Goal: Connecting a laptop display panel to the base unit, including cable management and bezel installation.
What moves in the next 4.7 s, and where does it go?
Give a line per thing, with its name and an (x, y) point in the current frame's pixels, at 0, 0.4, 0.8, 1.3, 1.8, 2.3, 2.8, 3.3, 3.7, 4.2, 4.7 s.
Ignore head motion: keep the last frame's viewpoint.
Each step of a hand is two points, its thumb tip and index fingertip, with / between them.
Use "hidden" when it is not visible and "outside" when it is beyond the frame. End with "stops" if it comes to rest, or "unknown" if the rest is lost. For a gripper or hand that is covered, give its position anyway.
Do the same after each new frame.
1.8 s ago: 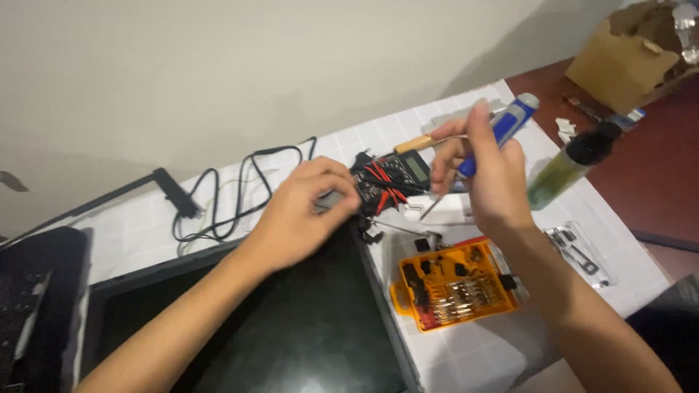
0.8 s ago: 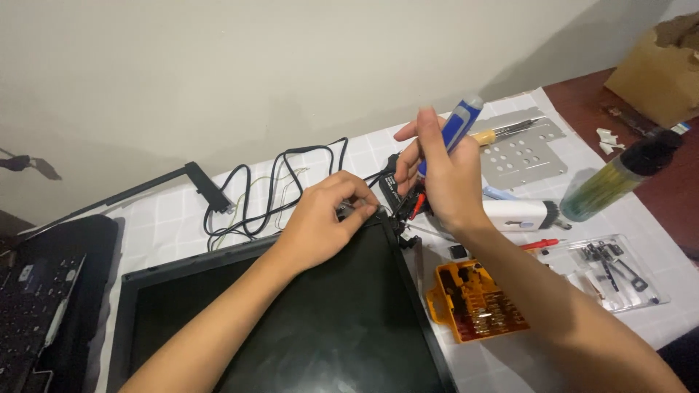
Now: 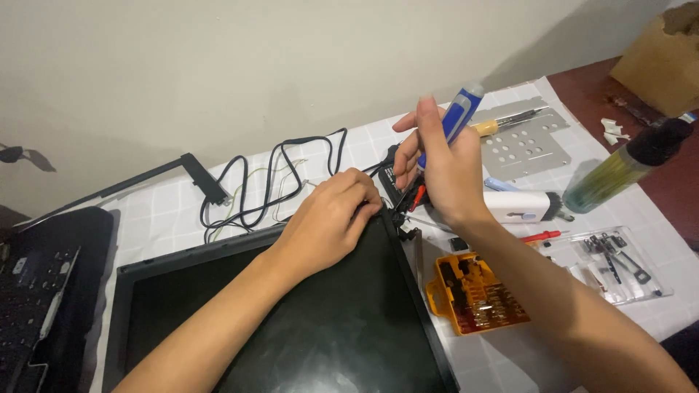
blue and gray screwdriver: (439, 144) (439, 145) (437, 146) (438, 147) (439, 145) (440, 144) (434, 148) (411, 150) (403, 145) (402, 144) (392, 149)
left hand: (376, 205)/(375, 206) (360, 214)/(368, 208) (370, 224)/(373, 221) (371, 205)/(369, 205) (366, 207)/(368, 205) (364, 204)/(372, 200) (359, 204)/(369, 205) (376, 196)/(381, 185) (373, 191)/(378, 182) (374, 192)/(377, 183) (377, 197)/(373, 190)
right hand: (429, 99)/(396, 128) (428, 102)/(394, 130) (426, 103)/(393, 131) (427, 102)/(393, 131) (426, 104)/(394, 132) (434, 102)/(398, 126) (460, 116)/(409, 136) (431, 129)/(391, 146) (410, 124)/(384, 144) (403, 123)/(381, 143) (383, 136)/(370, 147)

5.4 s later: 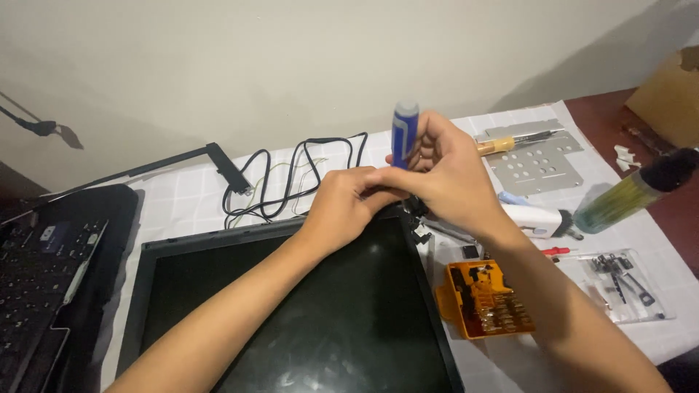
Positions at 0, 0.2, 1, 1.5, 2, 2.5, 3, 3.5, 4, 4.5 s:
blue and gray screwdriver: (402, 155) (404, 143) (413, 145) (411, 154) (401, 143) (405, 158) (399, 147) (407, 142) (401, 147) (410, 149)
right hand: (372, 174)/(400, 153) (398, 158)/(382, 124) (396, 170)/(417, 141) (401, 171)/(381, 134) (387, 163)/(387, 136) (378, 171)/(380, 128) (382, 164)/(388, 132) (394, 160)/(389, 124) (391, 161)/(383, 131) (391, 172)/(405, 144)

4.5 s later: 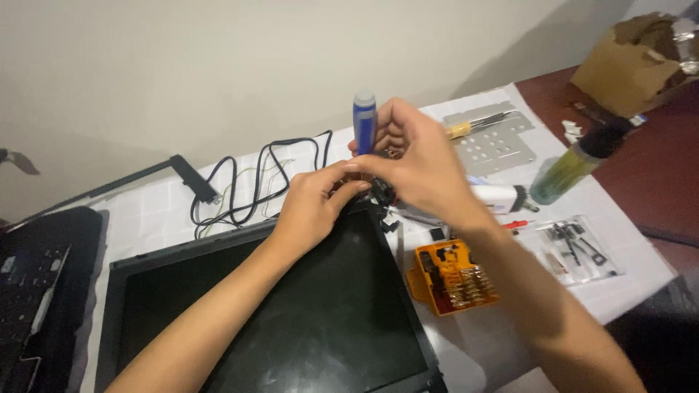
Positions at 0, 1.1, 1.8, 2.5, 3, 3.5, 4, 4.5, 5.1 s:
blue and gray screwdriver: (365, 142) (505, 157) (533, 180) (537, 176) (541, 174) (539, 173) (532, 177) (420, 215) (231, 220)
left hand: (364, 185)/(365, 173) (372, 183)/(375, 180) (424, 259)/(426, 267) (412, 265)/(427, 287) (425, 255)/(423, 265) (421, 270)/(425, 266) (425, 277)/(429, 273) (368, 245)/(358, 248) (104, 225)/(116, 226)
right hand: (349, 166)/(359, 138) (491, 124)/(469, 167) (519, 147)/(502, 177) (527, 142)/(505, 173) (531, 141)/(507, 172) (529, 140)/(508, 170) (525, 141)/(503, 174) (375, 244)/(395, 227) (175, 208)/(189, 204)

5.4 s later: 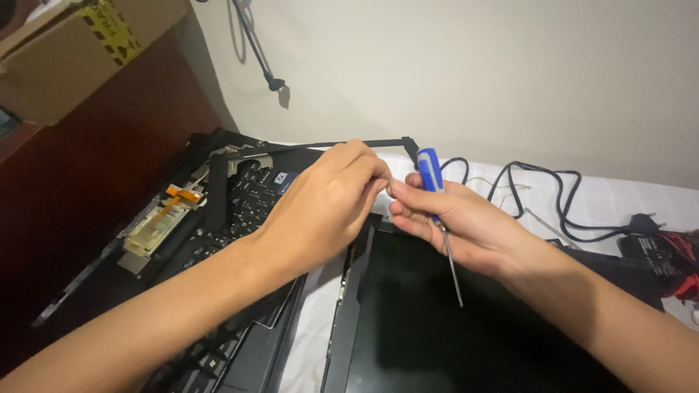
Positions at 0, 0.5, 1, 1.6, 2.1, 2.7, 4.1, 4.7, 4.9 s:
blue and gray screwdriver: (438, 213) (440, 196) (439, 197) (437, 197) (438, 198) (437, 198) (436, 197) (409, 164) (399, 141)
left hand: (380, 181)/(381, 183) (350, 213)/(353, 212) (348, 222)/(356, 212) (363, 218)/(362, 219) (367, 217)/(366, 219) (369, 209)/(370, 216) (360, 209)/(366, 211) (365, 215)/(370, 209) (364, 214)/(369, 208)
right hand: (398, 186)/(409, 185) (438, 140)/(422, 169) (443, 142)/(423, 169) (443, 142)/(421, 170) (443, 143)/(422, 171) (445, 142)/(421, 171) (445, 144)/(420, 170) (415, 104)/(394, 137) (391, 92)/(380, 124)

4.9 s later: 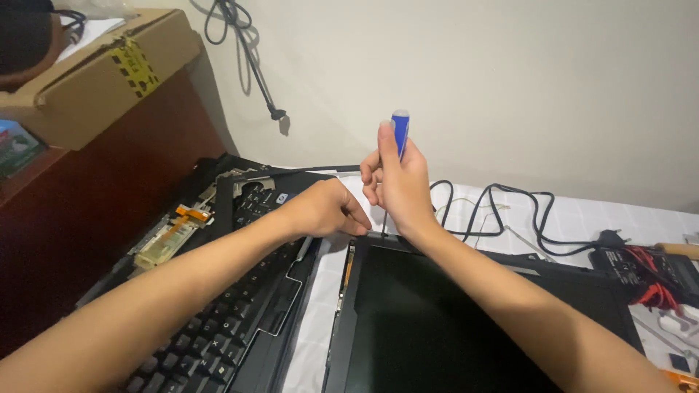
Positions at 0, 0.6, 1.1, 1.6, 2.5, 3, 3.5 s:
blue and gray screwdriver: (394, 164) (379, 166) (379, 170) (381, 170) (375, 170) (360, 168) (364, 176)
right hand: (386, 123)/(377, 149) (378, 137)/(360, 154) (379, 144)/(362, 160) (384, 145)/(367, 161) (375, 149)/(360, 168) (335, 172)/(347, 161) (344, 205)/(356, 182)

